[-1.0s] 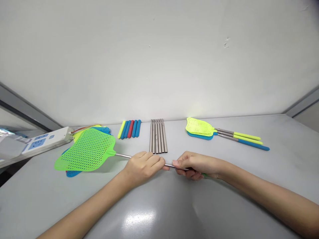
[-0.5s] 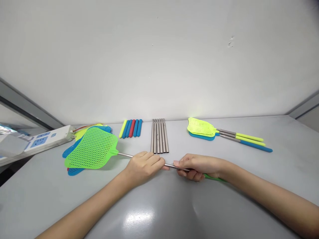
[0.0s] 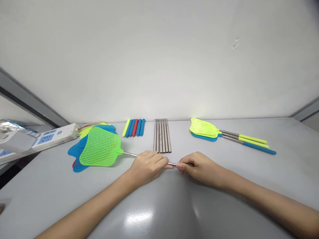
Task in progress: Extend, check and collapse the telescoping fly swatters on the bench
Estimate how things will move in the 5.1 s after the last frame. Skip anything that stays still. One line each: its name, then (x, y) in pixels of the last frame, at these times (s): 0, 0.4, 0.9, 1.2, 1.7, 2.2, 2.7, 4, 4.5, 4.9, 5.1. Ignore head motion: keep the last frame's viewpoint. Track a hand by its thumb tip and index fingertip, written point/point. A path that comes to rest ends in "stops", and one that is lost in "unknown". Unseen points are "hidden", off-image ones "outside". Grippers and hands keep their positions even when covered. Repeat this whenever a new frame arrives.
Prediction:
green telescoping fly swatter: (133, 155) (132, 157) (132, 157) (132, 156) (131, 155) (132, 156) (133, 158) (130, 152) (133, 154) (130, 179) (134, 176)
left hand: (170, 164)/(162, 165) (170, 164)/(163, 164) (170, 165)/(164, 163) (170, 164)/(162, 163) (168, 159)/(163, 159) (169, 162)/(164, 161) (171, 164)/(164, 163) (165, 165)/(160, 162) (168, 165)/(163, 165) (174, 179)/(173, 184) (174, 178)/(174, 184)
right hand: (178, 165)/(186, 177) (179, 162)/(192, 173) (178, 164)/(195, 175) (178, 161)/(194, 176) (180, 163)/(186, 169) (180, 163)/(190, 173) (178, 167)/(187, 179) (179, 172)/(187, 184) (182, 169)/(190, 181) (183, 179)/(189, 188) (184, 177)/(189, 189)

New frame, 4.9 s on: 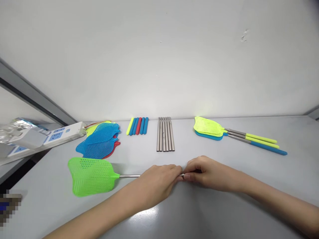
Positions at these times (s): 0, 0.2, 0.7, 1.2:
green telescoping fly swatter: (135, 176) (139, 173) (141, 169) (142, 171)

